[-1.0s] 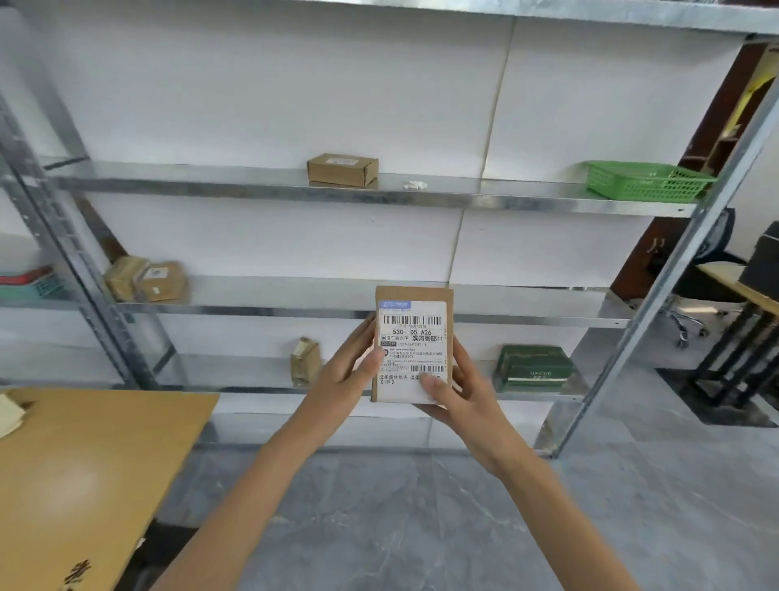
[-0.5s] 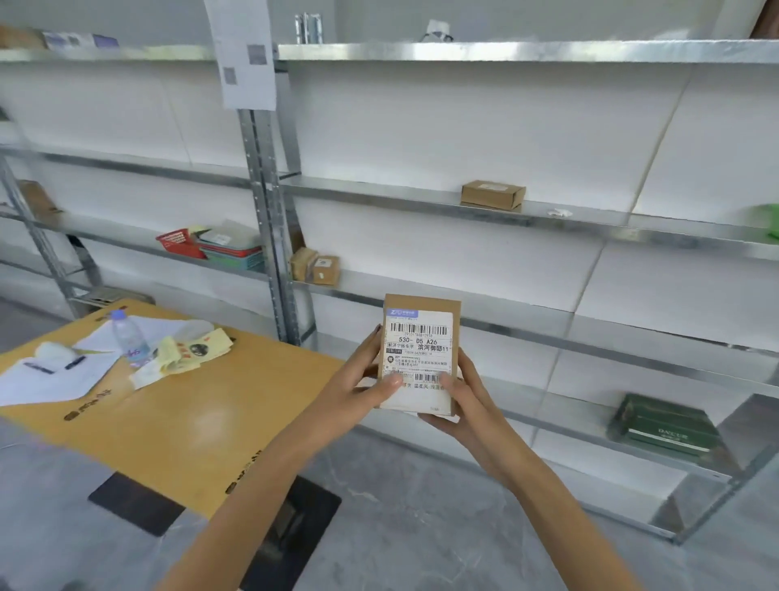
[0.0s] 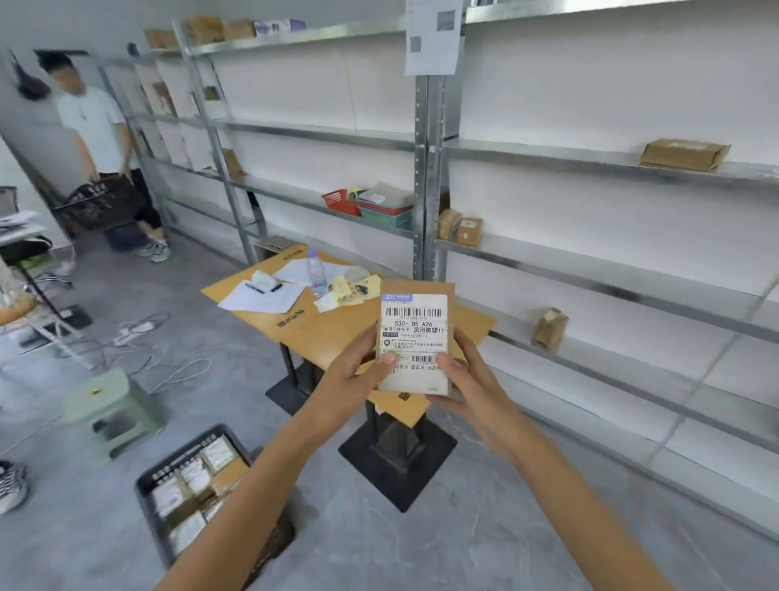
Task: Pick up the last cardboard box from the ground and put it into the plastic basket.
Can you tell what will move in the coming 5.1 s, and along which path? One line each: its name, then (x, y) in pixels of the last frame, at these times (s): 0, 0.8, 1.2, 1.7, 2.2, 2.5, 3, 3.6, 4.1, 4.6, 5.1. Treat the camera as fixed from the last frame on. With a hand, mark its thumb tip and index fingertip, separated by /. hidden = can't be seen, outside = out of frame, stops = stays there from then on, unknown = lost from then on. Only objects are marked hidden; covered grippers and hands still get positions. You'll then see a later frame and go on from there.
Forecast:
small cardboard box with white shipping label: (415, 338) (203, 407) (74, 395) (69, 357) (119, 331) (136, 345) (157, 438) (193, 492) (195, 492) (189, 484) (191, 486)
left hand: (397, 351)/(403, 325) (174, 420)/(191, 399) (32, 410)/(56, 388) (44, 365)/(50, 353) (101, 337)/(107, 330) (121, 346)/(127, 342) (151, 434)/(158, 437) (179, 488)/(192, 489) (175, 496)/(195, 494) (174, 499)/(196, 488) (164, 501)/(192, 487)
right hand: (435, 354)/(443, 321) (219, 418)/(237, 382) (84, 406)/(127, 380) (76, 365)/(108, 349) (110, 340)/(149, 336) (123, 355)/(162, 349) (137, 424)/(173, 448) (182, 491)/(213, 495) (181, 483)/(213, 487) stops

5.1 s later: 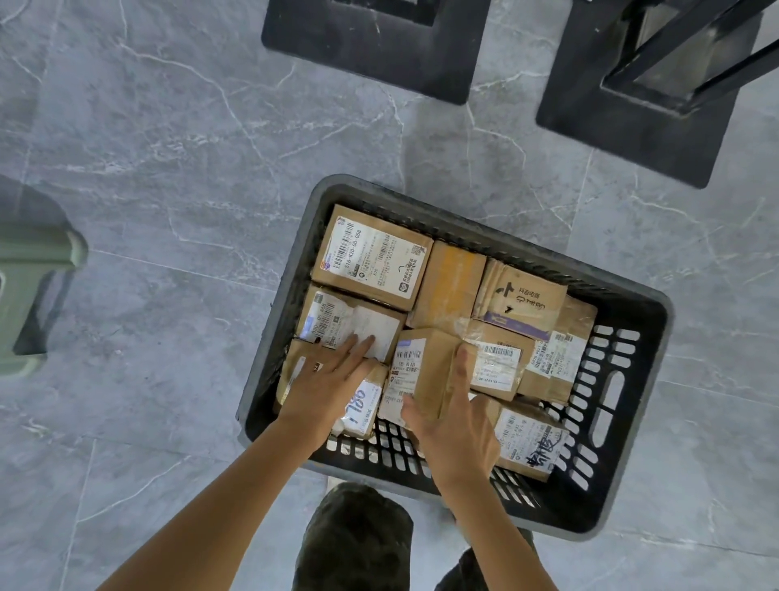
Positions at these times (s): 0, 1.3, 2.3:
left hand: (335, 406)/(373, 351) (395, 363)/(404, 336) (387, 386)/(390, 361)
right hand: (401, 392)/(472, 343) (385, 402)/(471, 371) (388, 403)/(433, 339)

